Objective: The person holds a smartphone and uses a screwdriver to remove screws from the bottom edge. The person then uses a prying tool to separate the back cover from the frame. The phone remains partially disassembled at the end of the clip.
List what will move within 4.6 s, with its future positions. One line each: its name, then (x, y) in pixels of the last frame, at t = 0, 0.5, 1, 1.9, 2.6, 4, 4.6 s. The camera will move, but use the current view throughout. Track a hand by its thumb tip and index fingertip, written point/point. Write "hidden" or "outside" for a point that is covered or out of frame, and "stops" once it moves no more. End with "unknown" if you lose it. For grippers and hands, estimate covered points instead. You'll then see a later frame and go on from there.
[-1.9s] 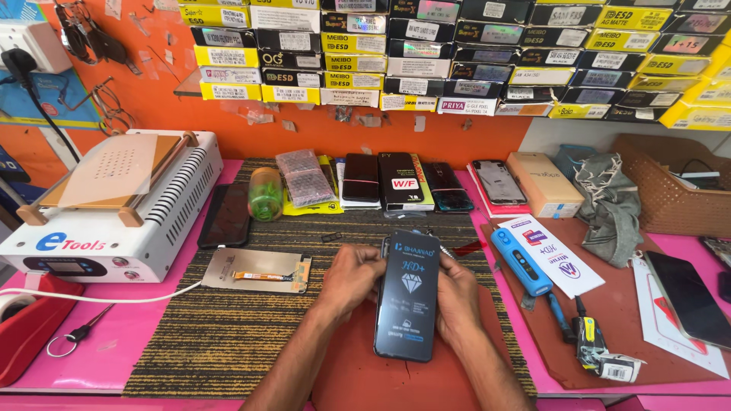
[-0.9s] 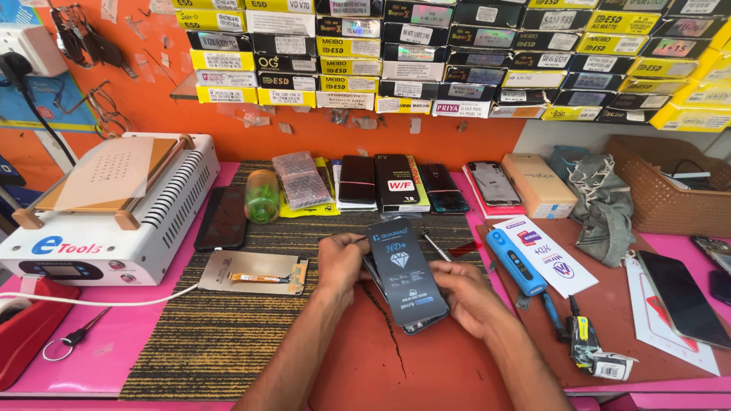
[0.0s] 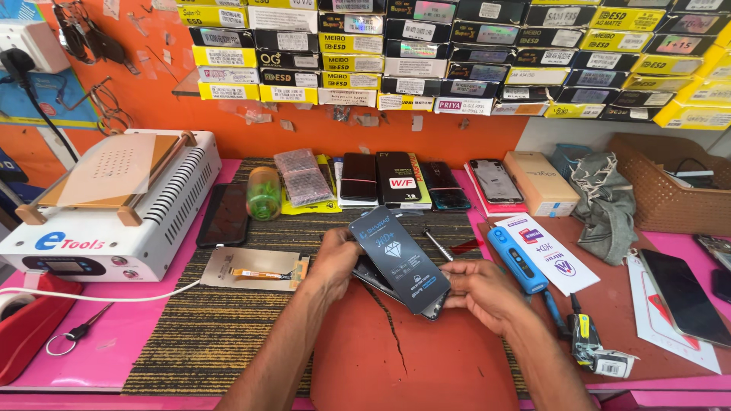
smartphone with printed screen protector: (399, 264) (397, 259) (398, 256) (403, 254) (408, 264) (415, 259) (417, 264)
left hand: (370, 244)/(375, 237) (361, 246)/(367, 234) (365, 246)/(368, 231) (379, 260)/(373, 238) (379, 255)/(383, 247) (381, 268)/(393, 263) (382, 272)/(386, 277)
right hand: (448, 278)/(433, 273) (448, 281)/(434, 266) (445, 288)/(437, 281) (435, 283)/(435, 276) (459, 276)/(446, 262) (436, 299)/(424, 265) (430, 309)/(415, 273)

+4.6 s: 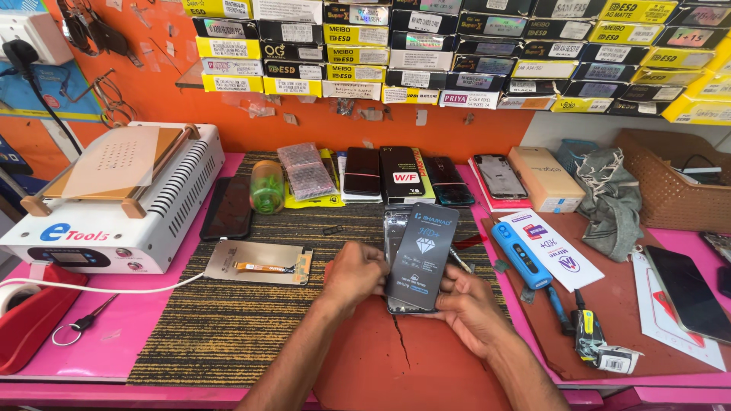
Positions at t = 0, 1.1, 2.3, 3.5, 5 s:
smartphone with printed screen protector: (420, 258) (399, 257) (413, 267) (413, 272) (411, 272)
left hand: (385, 266)/(389, 271) (412, 248)/(353, 212) (428, 254)/(378, 214) (429, 254)/(380, 216) (384, 244)/(394, 230)
right hand: (433, 303)/(418, 267) (428, 280)/(427, 264) (432, 253)/(431, 235) (433, 262)/(428, 229) (441, 274)/(431, 258)

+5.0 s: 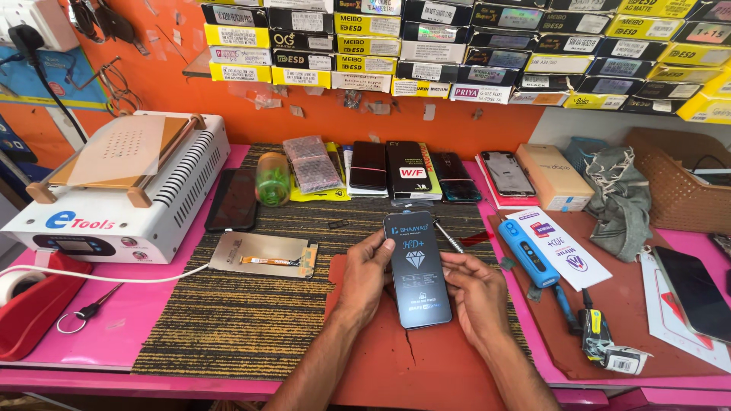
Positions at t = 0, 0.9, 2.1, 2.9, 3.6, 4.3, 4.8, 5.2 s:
smartphone with printed screen protector: (417, 268) (416, 269) (417, 269) (418, 270) (417, 271) (415, 252) (441, 235) (437, 263)
left hand: (390, 240)/(401, 225) (390, 240)/(397, 225) (388, 241)/(396, 226) (388, 242)/(398, 229) (386, 241)/(396, 228) (382, 233)/(384, 223) (390, 242)/(389, 236) (437, 259)/(430, 242)
right hand: (447, 271)/(438, 254) (447, 271)/(439, 253) (450, 273)/(442, 252) (448, 274)/(441, 251) (447, 274)/(441, 252) (436, 279)/(439, 249) (480, 212)/(476, 204) (430, 233)/(431, 224)

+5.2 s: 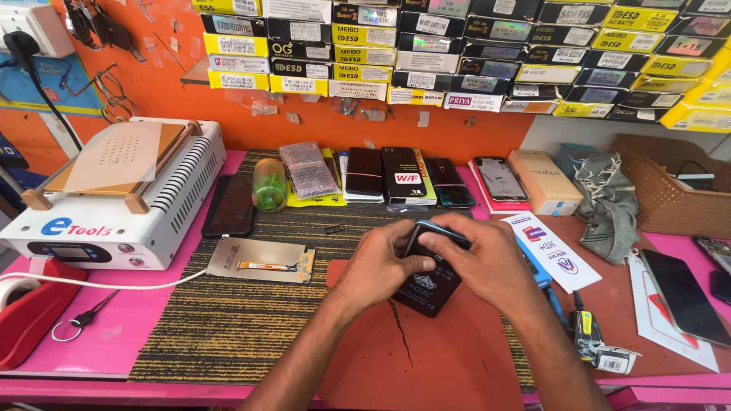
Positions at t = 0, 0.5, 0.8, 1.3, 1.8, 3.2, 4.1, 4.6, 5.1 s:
smartphone with printed screen protector: (433, 268) (433, 266) (435, 266) (438, 256) (396, 204) (392, 293) stops
blue-handled precision screwdriver: (554, 303) (554, 303) (566, 319) (542, 254) (490, 241) (484, 272) (491, 291) (487, 291) (494, 288)
left hand: (433, 264)/(426, 247) (437, 258)/(426, 243) (454, 265)/(426, 229) (462, 269)/(403, 210) (428, 221)/(358, 162) (401, 327)/(410, 253) (399, 337)/(407, 255) stops
right hand: (426, 238)/(427, 230) (551, 295)/(564, 280) (553, 290)/(563, 278) (550, 240)/(528, 235) (477, 251)/(472, 251) (451, 272)/(450, 276) (450, 279)/(445, 279) stops

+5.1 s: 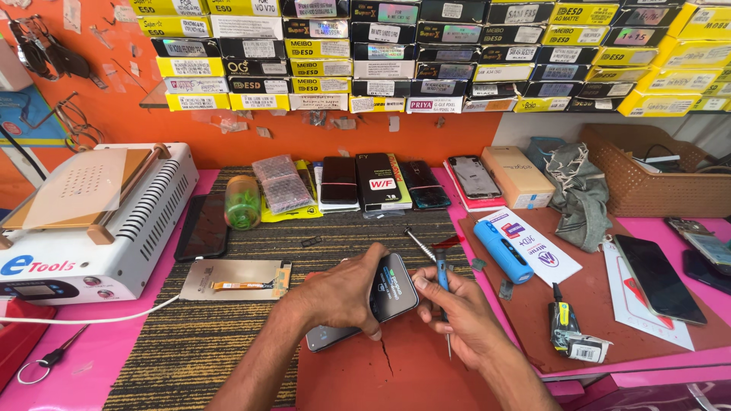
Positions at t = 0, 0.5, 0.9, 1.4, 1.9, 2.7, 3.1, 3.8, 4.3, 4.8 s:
smartphone with printed screen protector: (368, 300) (367, 301) (367, 298) (366, 299) (366, 299) (377, 301) (379, 301) (387, 301) (376, 314) (367, 332)
blue-handled precision screwdriver: (444, 290) (444, 289) (445, 289) (441, 287) (443, 286) (453, 290) (457, 287) (468, 275) (464, 280) (439, 304)
left hand: (374, 344)/(378, 260) (373, 345)/(378, 257) (370, 347)/(381, 258) (367, 350)/(382, 263) (367, 351)/(382, 260) (381, 348)/(398, 265) (383, 347)/(400, 262) (395, 345)/(403, 262) (381, 349)/(394, 268) (411, 314)/(411, 290)
right hand: (420, 281)/(415, 282) (423, 280)/(418, 284) (420, 281)/(415, 285) (415, 281)/(407, 282) (412, 285)/(411, 289) (428, 284)/(429, 282) (431, 281)/(435, 279) (435, 277)/(434, 279) (444, 276)/(442, 282) (419, 299)/(422, 306)

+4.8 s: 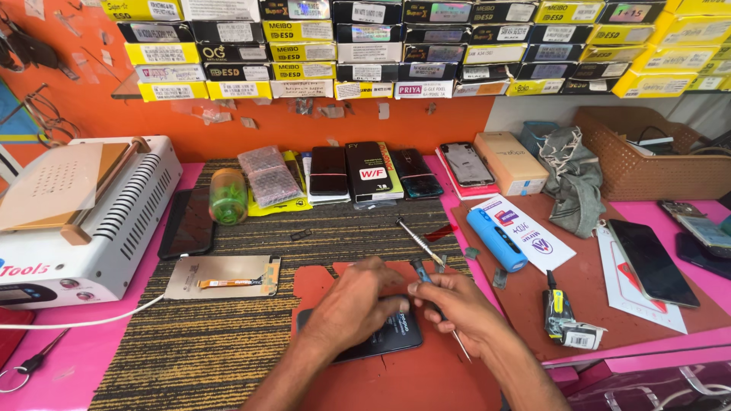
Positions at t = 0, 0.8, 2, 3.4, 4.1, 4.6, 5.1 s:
blue-handled precision screwdriver: (434, 297) (447, 249) (472, 239) (455, 249) (452, 253) (462, 259) (459, 271)
left hand: (404, 308)/(405, 283) (401, 265)/(393, 270) (410, 275)/(405, 276) (409, 285)/(398, 287) (405, 289)/(397, 291) (402, 284)/(394, 287) (413, 283)/(405, 284)
right hand: (414, 292)/(417, 298) (442, 264)/(461, 214) (455, 251)/(516, 209) (441, 266)/(487, 222) (437, 266)/(483, 225) (450, 267)/(495, 234) (452, 272)/(444, 257)

